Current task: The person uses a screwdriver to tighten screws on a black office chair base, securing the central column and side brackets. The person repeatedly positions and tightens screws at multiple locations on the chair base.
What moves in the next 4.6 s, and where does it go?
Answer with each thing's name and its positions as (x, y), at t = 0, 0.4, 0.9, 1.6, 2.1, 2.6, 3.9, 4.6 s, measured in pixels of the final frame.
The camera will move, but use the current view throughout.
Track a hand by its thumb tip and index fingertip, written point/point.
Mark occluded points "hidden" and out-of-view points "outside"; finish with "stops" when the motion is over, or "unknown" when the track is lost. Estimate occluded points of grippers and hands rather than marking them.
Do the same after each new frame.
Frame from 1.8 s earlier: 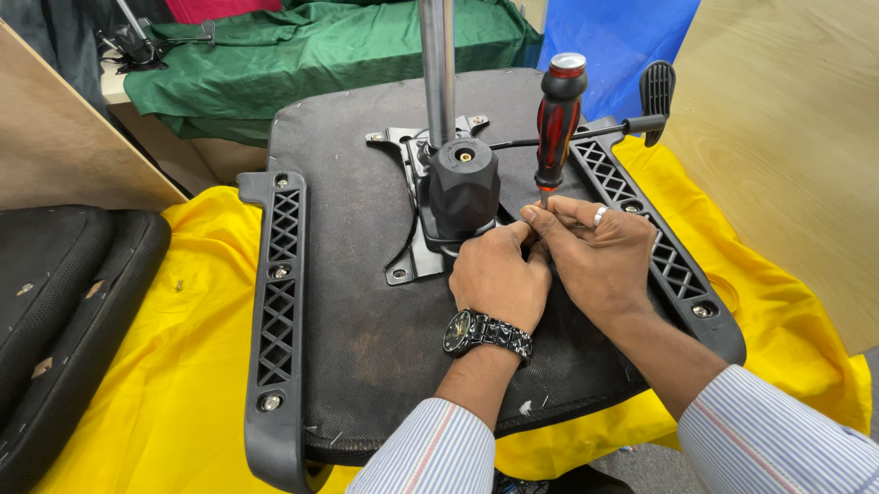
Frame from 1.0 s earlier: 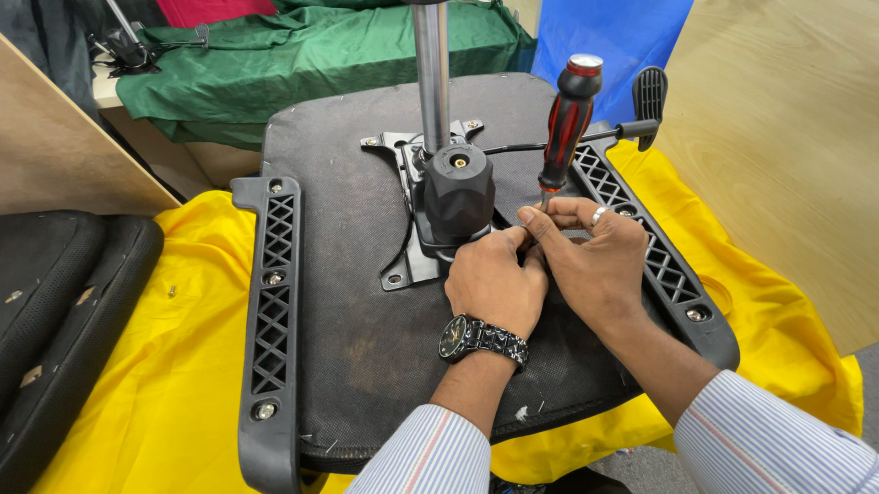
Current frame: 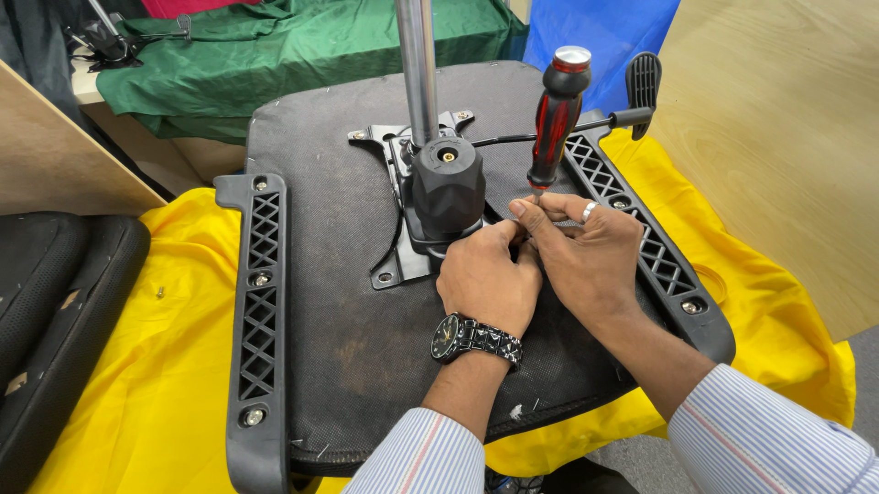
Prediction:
red and black screwdriver: (551, 140) (552, 141) (562, 141) (536, 147) (572, 136) (553, 138) (550, 133) (549, 141)

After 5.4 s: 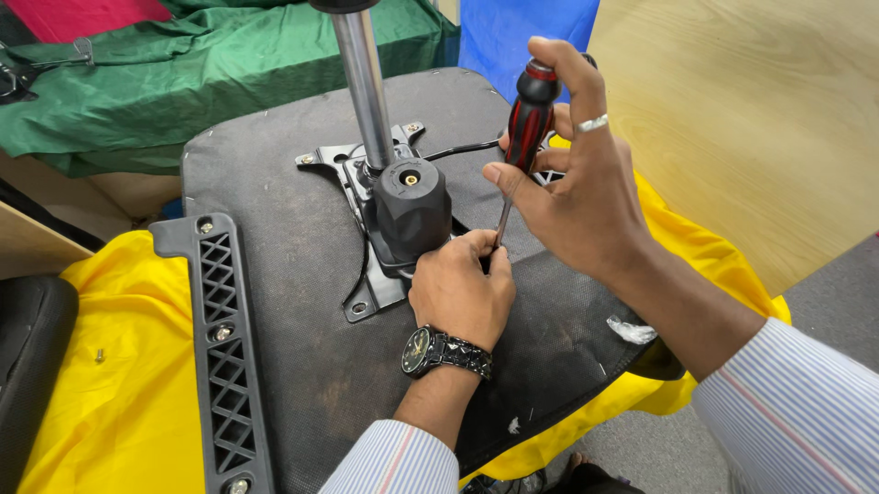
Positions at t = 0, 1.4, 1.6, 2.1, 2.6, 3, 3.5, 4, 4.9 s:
right hand: (487, 166)/(540, 42) (483, 167)/(528, 75) (481, 159)/(537, 80) (509, 159)/(560, 79) (499, 161)/(550, 87) (494, 146)/(540, 87) (517, 157)/(553, 80) (516, 150)/(541, 61) (489, 148)/(545, 78)

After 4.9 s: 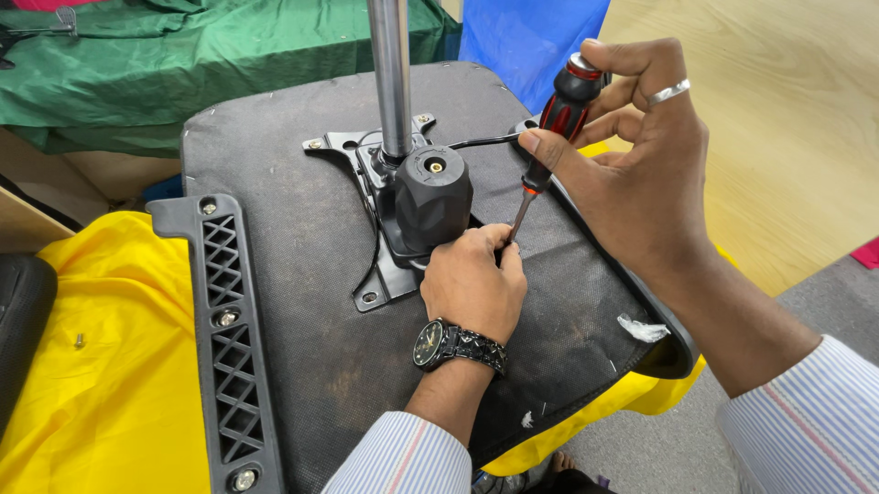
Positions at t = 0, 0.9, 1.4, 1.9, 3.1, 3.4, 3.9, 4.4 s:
red and black screwdriver: (555, 137) (548, 145) (546, 144) (544, 142) (539, 134) (590, 87) (500, 227) (434, 303)
left hand: (512, 243)/(513, 231) (512, 243)/(513, 230) (512, 243)/(512, 230) (516, 245)/(515, 232) (512, 243)/(514, 236) (519, 239)/(514, 226) (476, 255)/(491, 250) (365, 276)/(367, 286)
right hand: (526, 134)/(594, 61) (530, 138)/(583, 66) (521, 131)/(574, 65) (530, 134)/(579, 55) (511, 122)/(567, 51) (567, 78)/outside (500, 253)/(487, 195) (478, 320)/(469, 296)

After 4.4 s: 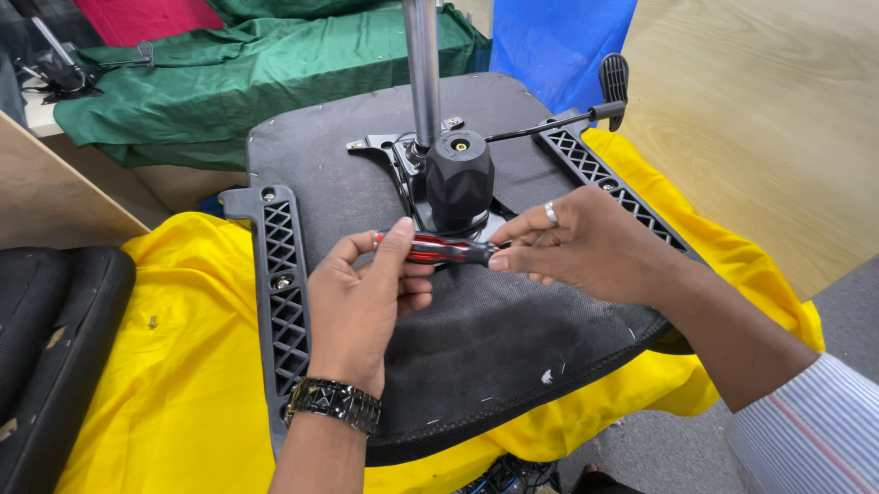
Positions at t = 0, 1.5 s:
red and black screwdriver: (460, 252) (282, 227)
left hand: (404, 227)/(405, 241) (210, 236)/(206, 236)
right hand: (497, 264)/(490, 251) (482, 230)/(485, 236)

